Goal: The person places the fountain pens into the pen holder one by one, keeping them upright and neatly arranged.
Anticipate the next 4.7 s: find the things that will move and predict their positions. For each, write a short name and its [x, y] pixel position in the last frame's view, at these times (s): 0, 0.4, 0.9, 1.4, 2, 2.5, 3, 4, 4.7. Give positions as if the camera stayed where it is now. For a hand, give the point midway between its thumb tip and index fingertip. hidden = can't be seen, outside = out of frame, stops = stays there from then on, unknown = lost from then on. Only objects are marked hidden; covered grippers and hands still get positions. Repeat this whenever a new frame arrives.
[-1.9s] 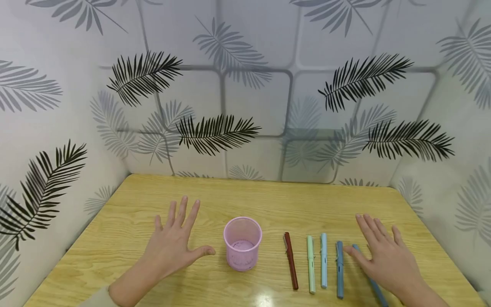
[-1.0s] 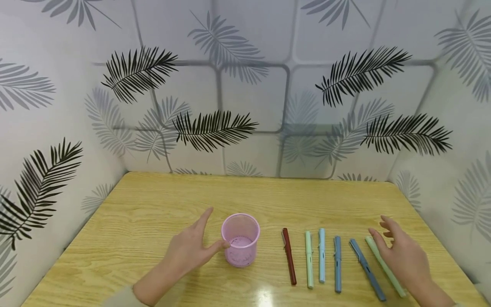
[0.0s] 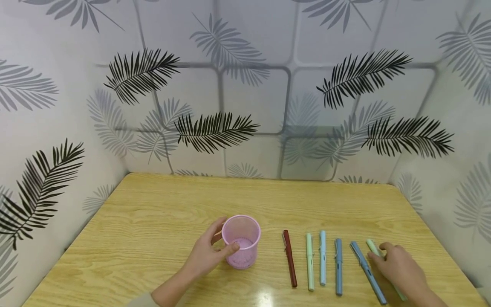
light green fountain pen: [385, 269] [384, 270] [387, 267] [380, 257] [364, 248] [349, 241] [336, 237] [312, 234] [290, 231]
right hand: [364, 244] [364, 247] [368, 242] [362, 236] [348, 228] [335, 223] [326, 223] [305, 221] [287, 220]

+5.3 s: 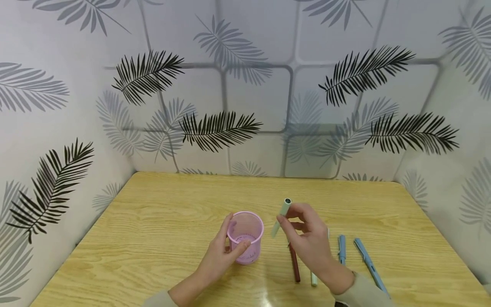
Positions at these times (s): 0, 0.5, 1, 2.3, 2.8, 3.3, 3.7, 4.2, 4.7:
light green fountain pen: [281, 218] [270, 215] [264, 220] [251, 230] stops
right hand: [279, 210] [271, 205] [264, 211] [264, 218] [270, 222] [281, 222] [295, 221] [315, 224] [332, 224]

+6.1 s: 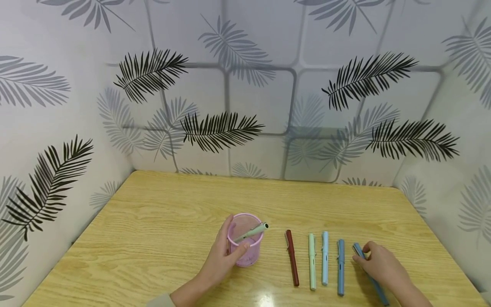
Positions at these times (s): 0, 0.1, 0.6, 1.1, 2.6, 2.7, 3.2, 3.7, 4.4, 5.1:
dark blue fountain pen: [371, 274] [370, 274] [370, 274] [366, 269] [319, 225] [315, 223] [299, 221] [284, 220] [270, 222] [262, 231]
right hand: [349, 247] [349, 248] [351, 250] [348, 242] [316, 210] [313, 210] [298, 208] [286, 208] [273, 212] [269, 223]

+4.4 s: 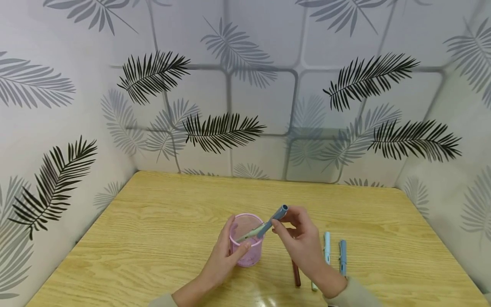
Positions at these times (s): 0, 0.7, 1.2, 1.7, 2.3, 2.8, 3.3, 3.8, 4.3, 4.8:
dark blue fountain pen: [272, 222] [263, 231] [257, 234] [253, 236] stops
right hand: [275, 212] [271, 223] [268, 225] [273, 226] [284, 227] [294, 227] [311, 230] [327, 233] [332, 235] [336, 239]

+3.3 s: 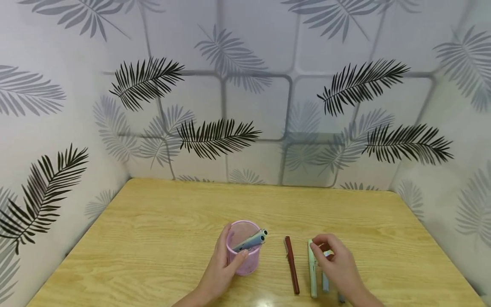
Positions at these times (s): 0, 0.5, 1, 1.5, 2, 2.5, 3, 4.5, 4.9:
dark blue fountain pen: [341, 277] [341, 277] [341, 277] [341, 277] [342, 274] [344, 274] [345, 274] [331, 261] [321, 257]
right hand: [307, 236] [324, 238] [329, 240] [333, 244] [333, 246] [332, 249] [335, 248] [321, 232] [314, 230]

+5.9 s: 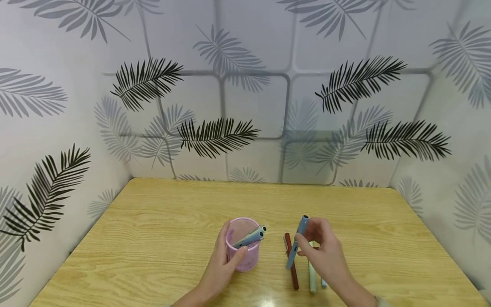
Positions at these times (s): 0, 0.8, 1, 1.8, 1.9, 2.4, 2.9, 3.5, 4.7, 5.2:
dark blue fountain pen: [297, 242] [279, 230] [276, 229] [258, 237] [257, 237] [253, 237] stops
right hand: [296, 224] [285, 221] [283, 221] [264, 227] [263, 227] [262, 225] [266, 225] [278, 227] [313, 230] [320, 234]

